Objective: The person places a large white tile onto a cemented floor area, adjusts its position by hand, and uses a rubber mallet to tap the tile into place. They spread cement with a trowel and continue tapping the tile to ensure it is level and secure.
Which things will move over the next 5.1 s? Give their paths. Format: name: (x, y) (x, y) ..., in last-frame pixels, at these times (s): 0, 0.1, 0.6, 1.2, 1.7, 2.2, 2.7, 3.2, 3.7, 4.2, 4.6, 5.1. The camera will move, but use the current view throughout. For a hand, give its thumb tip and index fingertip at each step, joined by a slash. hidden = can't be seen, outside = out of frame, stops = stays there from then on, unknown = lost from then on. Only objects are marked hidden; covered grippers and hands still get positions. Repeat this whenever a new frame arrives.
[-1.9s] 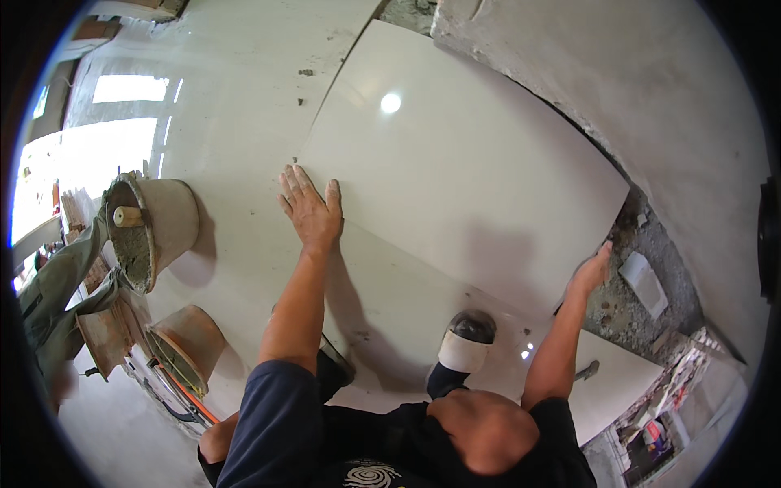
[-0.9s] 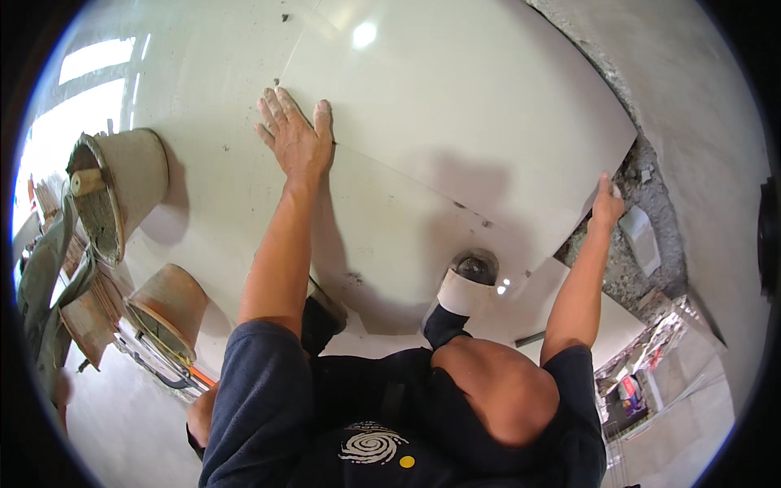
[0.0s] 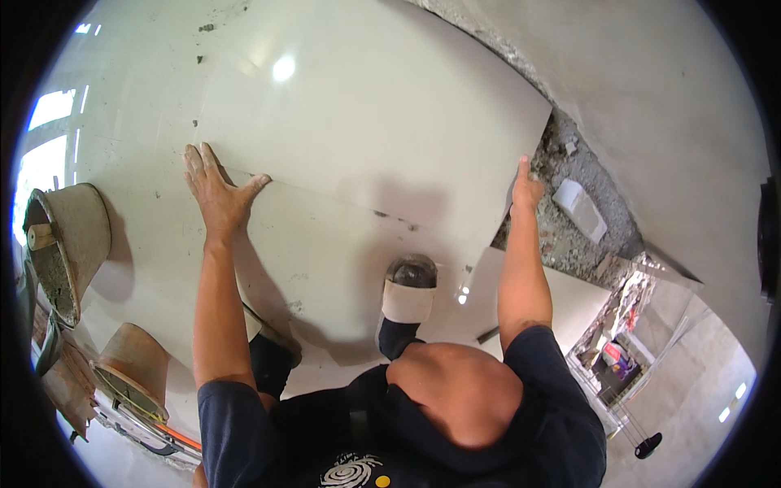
large white tile: (372, 104) (373, 104) (353, 105) (374, 113) (365, 109) (365, 110) (364, 119) (367, 126) (399, 147) (373, 104) (366, 115) (370, 96)
left hand: (265, 177)/(201, 143) (266, 178)/(202, 144) (272, 180)/(215, 159) (292, 173)/(266, 166) (290, 194)/(244, 173) (299, 192)/(242, 171) (307, 190)/(239, 169) (303, 186)/(236, 167) (299, 183)/(236, 163) (297, 191)/(236, 168) (304, 195)/(251, 174) (336, 202)/(290, 180)
right hand: (523, 157)/(526, 178) (529, 157)/(528, 176) (530, 158)/(528, 174) (539, 157)/(529, 175) (531, 160)/(521, 176) (537, 159)/(523, 171) (535, 159)/(522, 171) (534, 157)/(519, 172) (528, 168)/(515, 178) (526, 170)/(514, 182) (532, 167)/(521, 183) (530, 163)/(519, 179)

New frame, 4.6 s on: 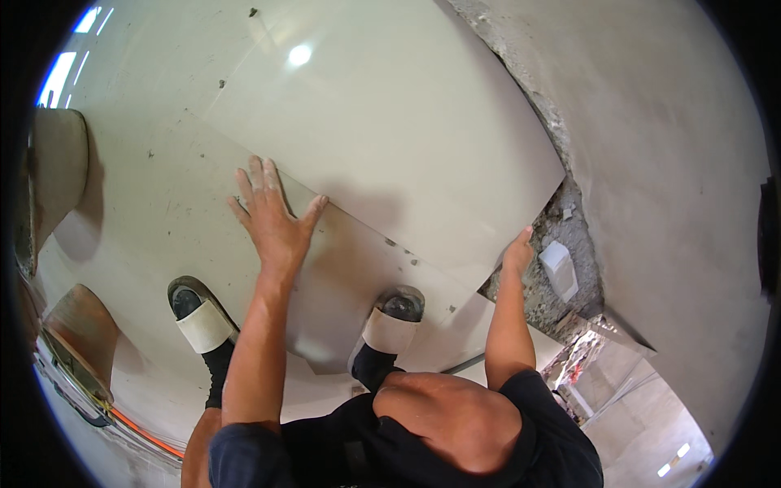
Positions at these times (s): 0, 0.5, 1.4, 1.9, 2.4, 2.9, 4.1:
large white tile: (397, 134) (403, 116) (399, 128) (313, 181) (290, 197) (303, 199) (277, 202)
hatchet-shaped masonry trowel: (469, 362) (469, 362) (469, 362) (469, 362) (469, 362) (469, 362) (501, 158)
left hand: (315, 200)/(265, 161) (346, 217)/(306, 181) (365, 180)/(369, 189) (242, 256)/(263, 231) (192, 257)/(206, 232) (177, 252)/(193, 230) (213, 277)/(230, 249)
right hand: (531, 224)/(513, 235) (529, 220)/(513, 231) (535, 227)/(516, 234) (489, 255)/(467, 258) (450, 256)/(431, 253) (423, 253)/(410, 258) (502, 173)/(516, 167)

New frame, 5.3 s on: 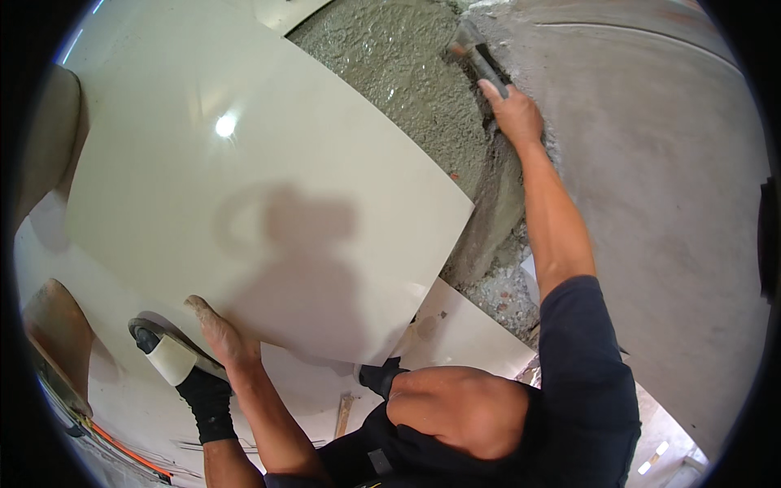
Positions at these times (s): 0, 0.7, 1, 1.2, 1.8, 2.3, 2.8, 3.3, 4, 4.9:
hatchet-shaped masonry trowel: (480, 65) (482, 75) (485, 85) (442, 110) (466, 91) (450, 117) (478, 76) (476, 72) (501, 95) (500, 323)
left hand: (188, 299)/(208, 275) (187, 296)/(205, 272) (188, 297)/(207, 271) (189, 300)/(209, 275) (188, 298)/(208, 276) (185, 300)/(206, 277) (185, 302)/(204, 279) (183, 301)/(202, 278) (178, 302)/(196, 279) (116, 273)/(134, 247)
right hand: (474, 79)/(501, 99) (477, 88)/(501, 111) (483, 102)/(506, 122) (458, 132)/(487, 134) (472, 119)/(496, 129) (460, 137)/(486, 136) (474, 106)/(495, 127) (469, 98)/(491, 112) (489, 120)/(510, 136) (485, 325)/(478, 336)

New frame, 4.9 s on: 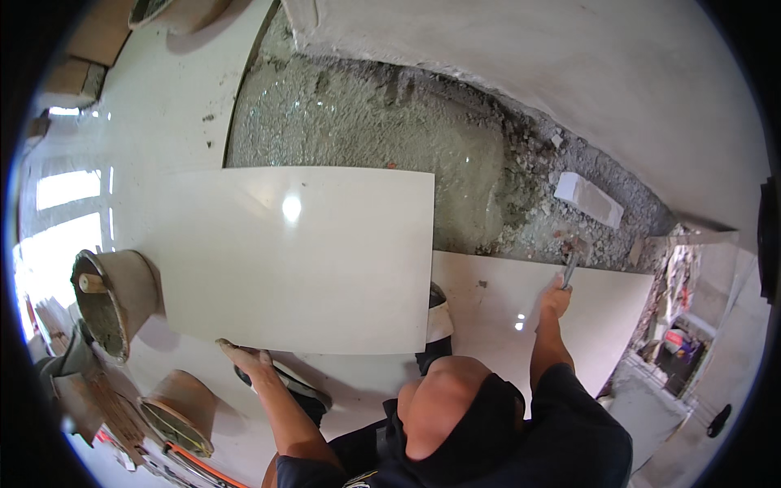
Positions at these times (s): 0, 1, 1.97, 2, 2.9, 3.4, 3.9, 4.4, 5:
large white tile: (293, 259) (297, 258) (382, 174) (383, 174) (370, 162) (361, 159) (363, 160) (368, 160) (372, 180)
hatchet-shaped masonry trowel: (570, 265) (539, 322) stops
left hand: (218, 339)/(227, 322) (207, 332)/(221, 327) (294, 251)/(315, 255) (296, 247)/(316, 252) (281, 226)/(300, 231) (280, 225)/(300, 232) (278, 222)/(300, 232) (268, 213)/(228, 202) (273, 215)/(225, 203)
right hand: (560, 273)/(563, 287) (428, 223)/(418, 236) (551, 172)/(542, 174) (551, 170)/(543, 173) (531, 152)/(522, 159) (526, 150)/(519, 157) (525, 143)/(518, 151) (522, 143)/(517, 149) (513, 149)/(523, 163)

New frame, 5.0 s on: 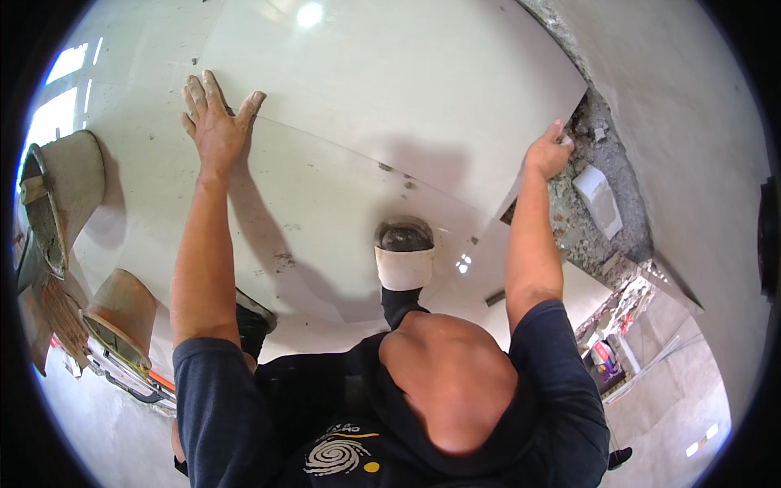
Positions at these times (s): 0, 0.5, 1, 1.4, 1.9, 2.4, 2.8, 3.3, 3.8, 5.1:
large white tile: (397, 85) (400, 90) (396, 59) (386, 37) (381, 30) (381, 30) (381, 30) (381, 30) (381, 30) hidden
left hand: (260, 95)/(204, 72) (264, 106)/(204, 77) (263, 104)/(196, 79) (264, 104)/(215, 71) (94, 292)/(69, 258) outside outside/(209, 476) (110, 413)/(118, 411) unknown
right hand: (557, 119)/(558, 136) (506, 113)/(539, 105) (504, 107)/(544, 108) (501, 111)/(536, 107) (475, 154)/(496, 139) (521, 457)/(522, 441) unknown

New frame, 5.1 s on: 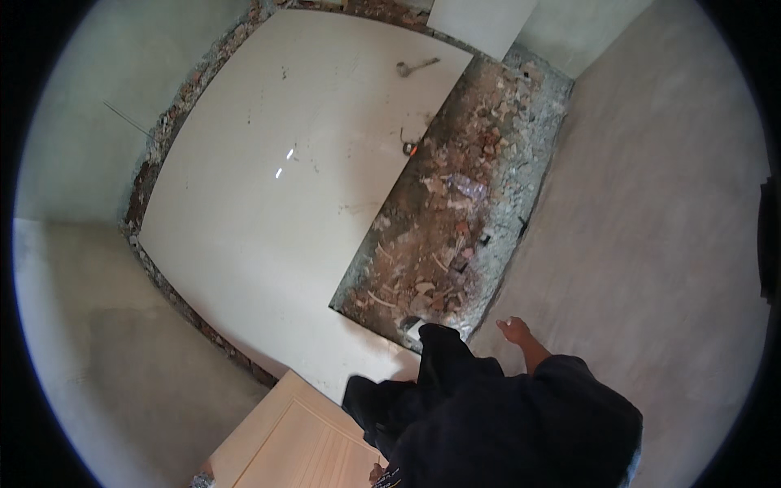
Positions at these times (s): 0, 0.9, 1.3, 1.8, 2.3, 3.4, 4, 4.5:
rubber mallet with wooden handle: (415, 67) (415, 67) (415, 67) (411, 67) (416, 78) (422, 51) (419, 32) (423, 34)
left hand: (352, 399)/(365, 404) (338, 210)/(341, 217) (447, 214)/(442, 227) (424, 154)/(403, 167) (391, 114)/(376, 112) (358, 76)/(343, 78) (357, 77)/(342, 79) (368, 84)/(354, 84)
right hand: (496, 323)/(506, 327) (558, 239)/(565, 244) (497, 87)/(504, 87) (423, 70)/(416, 63) (429, 90)/(429, 82) (434, 60)/(436, 64) (423, 35)/(424, 36) (427, 43)/(428, 39)

